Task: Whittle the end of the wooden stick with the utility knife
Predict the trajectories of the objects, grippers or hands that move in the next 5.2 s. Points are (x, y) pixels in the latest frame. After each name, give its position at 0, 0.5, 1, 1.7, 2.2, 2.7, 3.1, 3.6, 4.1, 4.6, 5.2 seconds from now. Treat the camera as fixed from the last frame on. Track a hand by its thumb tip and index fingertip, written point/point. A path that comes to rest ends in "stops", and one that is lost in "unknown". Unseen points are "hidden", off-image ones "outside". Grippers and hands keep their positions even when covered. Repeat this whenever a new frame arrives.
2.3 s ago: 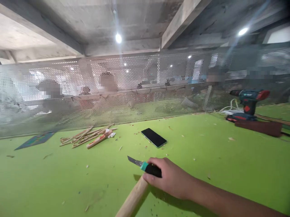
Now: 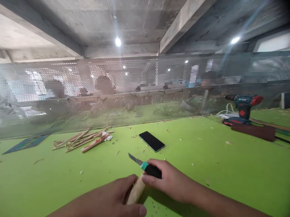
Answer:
black and teal utility knife: (145, 166) (153, 162) (150, 176) (152, 167) (151, 180) (156, 161) (152, 177) (153, 166) (151, 171) (159, 178) (157, 179)
thick pale wooden stick: (131, 203) (123, 191) (123, 193) (124, 202) (124, 199) (126, 201) (127, 201) (126, 200) (121, 216) outside outside
left hand: (146, 209)/(141, 195) (145, 174)/(137, 182) (149, 179)/(138, 193) (152, 184)/(143, 188) (151, 181)/(138, 198) (149, 171)/(140, 190) (151, 178)/(141, 193) (147, 170)/(142, 186) (149, 172)/(141, 191) (153, 176)/(145, 197) (153, 181)/(146, 196)
right hand: (143, 178)/(146, 174) (149, 169)/(149, 166) (146, 185)/(153, 186) (148, 174)/(152, 176) (149, 188)/(155, 189) (154, 168)/(153, 160) (151, 186)/(153, 185) (149, 172)/(150, 168) (149, 181)/(152, 184) (152, 187)/(162, 195) (152, 181)/(164, 197)

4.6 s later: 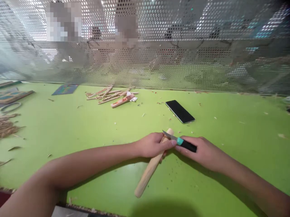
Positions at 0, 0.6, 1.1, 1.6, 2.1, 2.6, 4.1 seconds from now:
black and teal utility knife: (180, 142) (180, 143) (175, 141) (184, 130) (177, 143) hidden (176, 140)
thick pale wooden stick: (154, 163) (153, 164) (152, 157) (156, 151) stops
left hand: (181, 143)/(167, 152) (181, 146)/(168, 151) (176, 142)/(165, 147) (175, 141)/(165, 148) (178, 145)/(170, 146) (177, 141)/(165, 149) (177, 140)/(163, 149)
right hand: (173, 147)/(178, 151) (177, 144)/(182, 155) (173, 144)/(176, 152) (182, 133)/(179, 140) (174, 144)/(175, 151) unknown

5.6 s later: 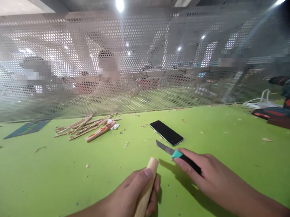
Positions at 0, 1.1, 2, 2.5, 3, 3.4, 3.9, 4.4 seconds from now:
black and teal utility knife: (177, 155) (172, 188) (177, 153) (170, 171) (169, 173) (172, 164) (171, 186) (176, 158)
thick pale wooden stick: (142, 203) (145, 203) (146, 203) (146, 202) (145, 204) (147, 201) (146, 202) (145, 198)
left hand: (155, 165)/(158, 195) (178, 202)/(161, 190) (172, 205)/(156, 182) (172, 196)/(158, 175) (169, 184)/(161, 183) (175, 199)/(163, 174) (173, 189)/(163, 187) (168, 183)/(160, 178)
right hand: (175, 161)/(176, 168) (167, 197)/(178, 205) (174, 159)/(174, 163) (165, 179)/(171, 184) (165, 176)/(172, 182) (168, 171)/(172, 178) (164, 197)/(172, 197) (171, 164)/(175, 171)

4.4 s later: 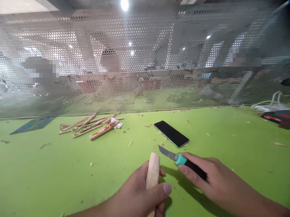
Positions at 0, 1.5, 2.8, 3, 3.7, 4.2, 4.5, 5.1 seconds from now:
black and teal utility knife: (181, 160) (182, 158) (178, 164) (177, 173) (176, 160) (176, 183) (174, 180) (176, 179)
thick pale wooden stick: (150, 200) (153, 202) (149, 203) (149, 203) (153, 211) (147, 208) stops
left hand: (175, 185)/(164, 179) (178, 188)/(167, 208) (171, 177)/(162, 196) (174, 184)/(165, 193) (179, 182)/(166, 201) (174, 184)/(163, 203) (172, 179)/(163, 205) (174, 178)/(166, 198)
right hand: (177, 166)/(180, 173) (179, 163)/(180, 170) (176, 166)/(182, 178) (174, 176)/(182, 186) (175, 168)/(181, 178) (172, 190)/(187, 198) (171, 179)/(182, 187) (172, 186)/(184, 198)

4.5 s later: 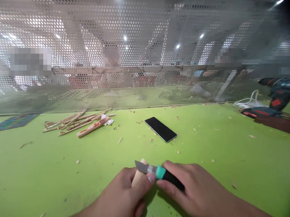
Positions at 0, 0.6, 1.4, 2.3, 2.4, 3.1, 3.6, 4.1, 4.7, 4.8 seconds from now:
black and teal utility knife: (160, 173) (162, 172) (165, 157) (171, 143) (168, 152) (161, 176) (161, 168) (168, 158) (160, 178) (161, 176)
left hand: (157, 172)/(148, 197) (158, 171)/(151, 190) (153, 174)/(152, 169) (161, 174)/(150, 189) (160, 176)/(151, 187) (164, 188)/(153, 195) (160, 177)/(151, 194) (162, 181)/(151, 185) (165, 185)/(153, 186) (163, 183)/(152, 186)
right hand: (157, 172)/(168, 178) (157, 178)/(168, 188) (160, 161)/(171, 172) (166, 151)/(169, 158) (165, 155)/(169, 164) (156, 187)/(169, 191) (159, 169)/(167, 175) (164, 164)/(172, 172) (154, 192)/(167, 192) (156, 182)/(167, 185)

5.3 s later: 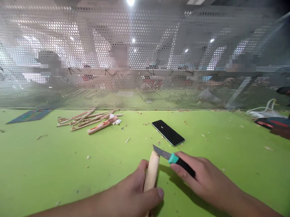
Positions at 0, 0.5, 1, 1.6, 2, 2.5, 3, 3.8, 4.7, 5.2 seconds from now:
black and teal utility knife: (174, 159) (170, 186) (177, 157) (178, 151) (172, 171) (182, 143) (173, 151) (175, 160) (175, 164) (172, 176)
thick pale wooden stick: (148, 193) (145, 192) (144, 194) (147, 197) (143, 192) (142, 189) (144, 191) (144, 187) (146, 190) (148, 186)
left hand: (162, 191)/(155, 179) (174, 194)/(157, 177) (168, 184)/(159, 181) (166, 187)/(157, 189) (172, 183)/(161, 182) (165, 183)/(157, 184) (172, 189)/(158, 183) (163, 181)/(155, 180) (161, 187)/(155, 185) (170, 185)/(160, 189)
right hand: (170, 164)/(175, 171) (164, 195)/(174, 196) (175, 158)/(177, 164) (175, 158)/(178, 165) (168, 180)/(176, 186) (177, 151)/(178, 156) (171, 158)/(174, 164) (173, 164)/(176, 172) (171, 164)/(176, 173) (167, 183)/(172, 189)

